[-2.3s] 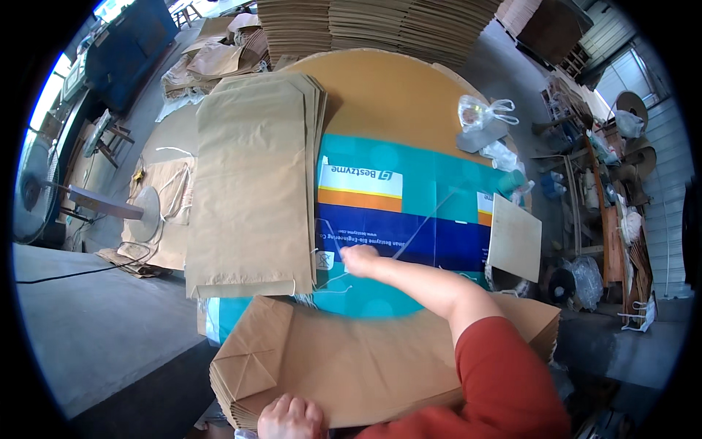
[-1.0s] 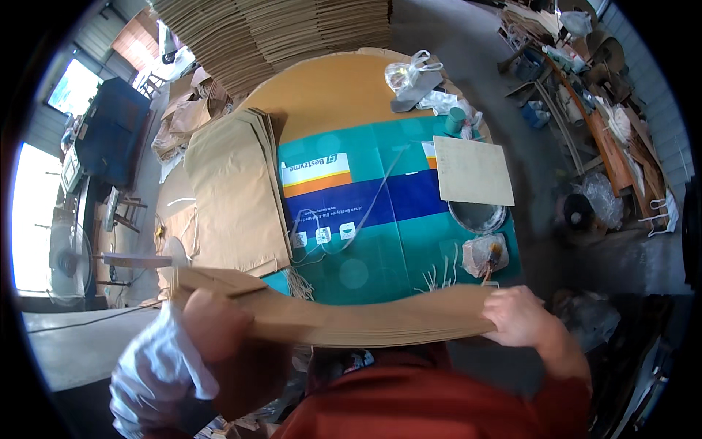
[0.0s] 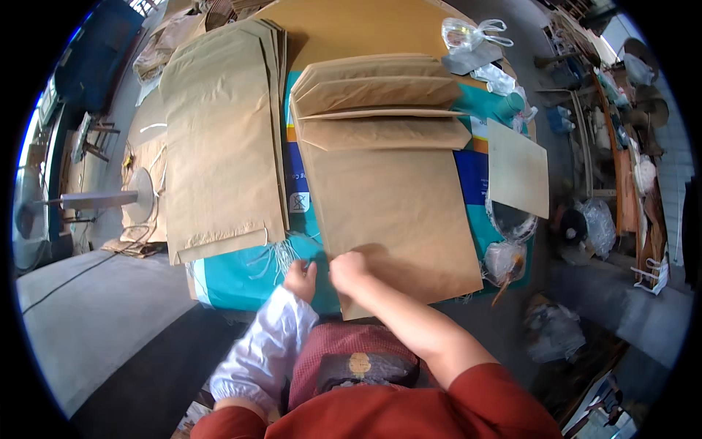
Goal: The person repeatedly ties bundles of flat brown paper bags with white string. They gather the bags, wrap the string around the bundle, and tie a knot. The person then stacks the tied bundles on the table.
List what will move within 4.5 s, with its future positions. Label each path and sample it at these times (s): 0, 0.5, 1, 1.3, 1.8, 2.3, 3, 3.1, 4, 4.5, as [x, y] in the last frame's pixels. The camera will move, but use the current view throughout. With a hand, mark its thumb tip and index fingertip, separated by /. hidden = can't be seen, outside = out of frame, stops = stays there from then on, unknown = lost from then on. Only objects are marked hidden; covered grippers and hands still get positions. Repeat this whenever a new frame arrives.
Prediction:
stack of brown paper bags: [389, 198] [382, 189] [379, 203] [372, 207] [380, 202] [387, 186] [381, 159] [380, 157] [370, 194] [368, 195]
translucent white strap: hidden hidden hidden [451, 200] [469, 230] [459, 181] stops
left hand: [314, 262]/[308, 258] [333, 264]/[324, 270] [313, 282]/[305, 287] [316, 282]/[310, 286] [326, 280]/[309, 277] [350, 105]/[329, 74] [340, 96]/[324, 82] [340, 96]/[324, 82] [304, 246]/[292, 250] [294, 238]/[285, 246]
right hand: [339, 270]/[345, 265] [449, 240]/[454, 242] [455, 161]/[453, 147] [451, 185]/[450, 186] [467, 253]/[468, 245] [414, 99]/[429, 68] [397, 95]/[406, 75] [396, 97]/[406, 76] [427, 221]/[442, 212] [425, 220]/[439, 213]

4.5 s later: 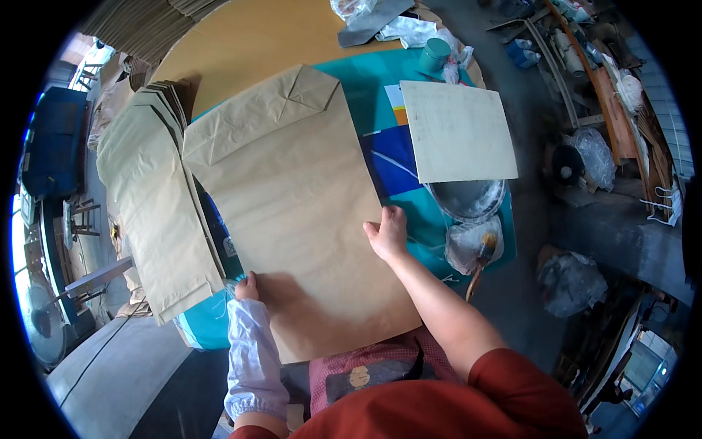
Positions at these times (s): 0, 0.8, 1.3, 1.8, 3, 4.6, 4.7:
stack of brown paper bags: [298, 214] [320, 195] stops
stack of brown paper bags with white strings: [156, 206] [156, 206] [156, 206] [156, 206] [170, 203] [177, 193] [177, 192]
translucent white strap: [397, 167] [397, 167] [423, 222] [425, 204] [259, 202] stops
left hand: [253, 269]/[250, 277] [258, 240]/[256, 250] [257, 282]/[252, 274] [220, 184]/[217, 186] [165, 283]/[164, 294] [150, 251]/[154, 260] [149, 251]/[153, 260]
right hand: [367, 221]/[383, 208] [384, 200]/[401, 184] [425, 231]/[430, 230] [419, 208]/[412, 208] [232, 278]/[243, 258] [209, 261]/[229, 251] [207, 261]/[227, 252]

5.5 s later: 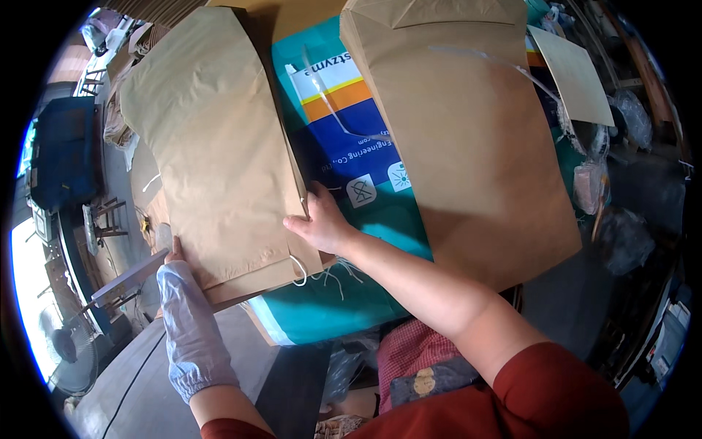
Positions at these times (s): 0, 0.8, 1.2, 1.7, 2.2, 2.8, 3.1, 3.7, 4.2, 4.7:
stack of brown paper bags with white strings: [219, 165] [291, 241] [299, 223] [293, 247] [302, 176] [412, 301] [396, 258] [367, 231] [390, 171] [403, 172]
left hand: [178, 233]/[184, 246] [280, 331]/[283, 344] [244, 268]/[254, 282] [196, 293]/[210, 293] [347, 231]/[381, 197] [318, 393]/[285, 394] [251, 364]/[242, 349] [219, 342]/[214, 328] [322, 326]/[254, 302] [353, 305]/[271, 271]
right hand: [287, 220]/[300, 191] [421, 301]/[426, 284] [377, 235]/[398, 207] [300, 235]/[330, 215] unknown

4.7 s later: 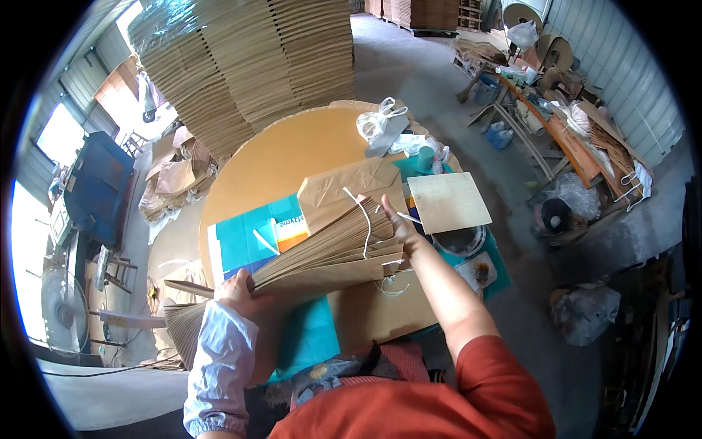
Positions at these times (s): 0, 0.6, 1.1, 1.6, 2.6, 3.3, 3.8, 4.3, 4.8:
stack of brown paper bags with white strings: [302, 269] [302, 272] [299, 268] [297, 266] [272, 292] [272, 313] [274, 314] [262, 315] [251, 326]
left hand: [268, 300]/[247, 283] [267, 294]/[248, 282] [268, 293]/[248, 281] [267, 294]/[246, 281] [271, 284]/[264, 280] [225, 338]/[224, 335] [243, 319]/[241, 316] [280, 373]/[234, 363] [199, 349]/[205, 330]
right hand: [390, 192]/[367, 196] [400, 211]/[380, 205] [388, 241]/[402, 224] [388, 236]/[396, 236] [292, 274]/[282, 259] [331, 275]/[330, 264] [281, 310]/[275, 302] [267, 325]/[259, 315] [261, 329]/[257, 318]

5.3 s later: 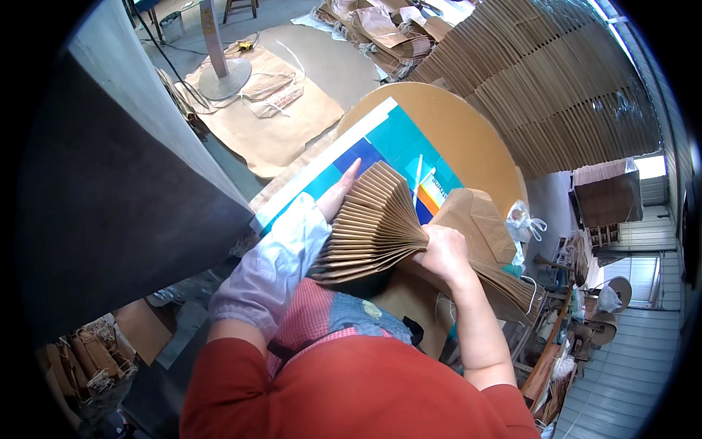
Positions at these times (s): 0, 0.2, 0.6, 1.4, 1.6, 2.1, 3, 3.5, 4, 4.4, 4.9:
left hand: [353, 165]/[359, 158] [347, 156]/[356, 151] [346, 157]/[358, 152] [348, 286]/[314, 222] [356, 277]/[321, 220] [341, 290]/[330, 256] [344, 271]/[346, 261] [346, 257]/[348, 242] [348, 249]/[349, 244] [352, 239]/[356, 224] [352, 227]/[353, 223]

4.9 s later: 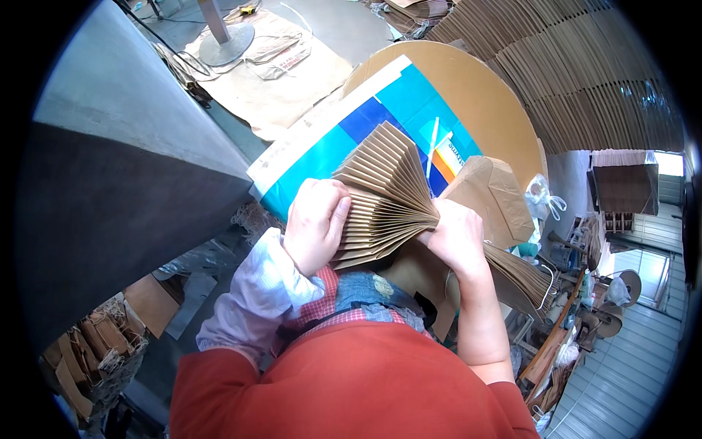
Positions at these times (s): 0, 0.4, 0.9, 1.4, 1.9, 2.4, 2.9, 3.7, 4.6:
stack of brown paper bags with white strings: [426, 217] [426, 218] [424, 218] [425, 217] [436, 238] [455, 248] [421, 273] [491, 389] [459, 241]
left hand: [345, 199]/[346, 194] [355, 188]/[353, 184] [363, 174]/[366, 162] [370, 169]/[367, 162] [418, 216]/[432, 152] [411, 224]/[403, 210] [370, 279]/[377, 274] [437, 330]/[454, 324] [410, 235]/[407, 238]
right hand: [416, 228]/[431, 214] [417, 230]/[431, 214] [417, 232]/[431, 213] [416, 232]/[431, 215] [415, 230]/[425, 217] [465, 280]/[472, 278] [398, 232]/[390, 229] [552, 364]/[546, 352] [470, 287]/[478, 284]

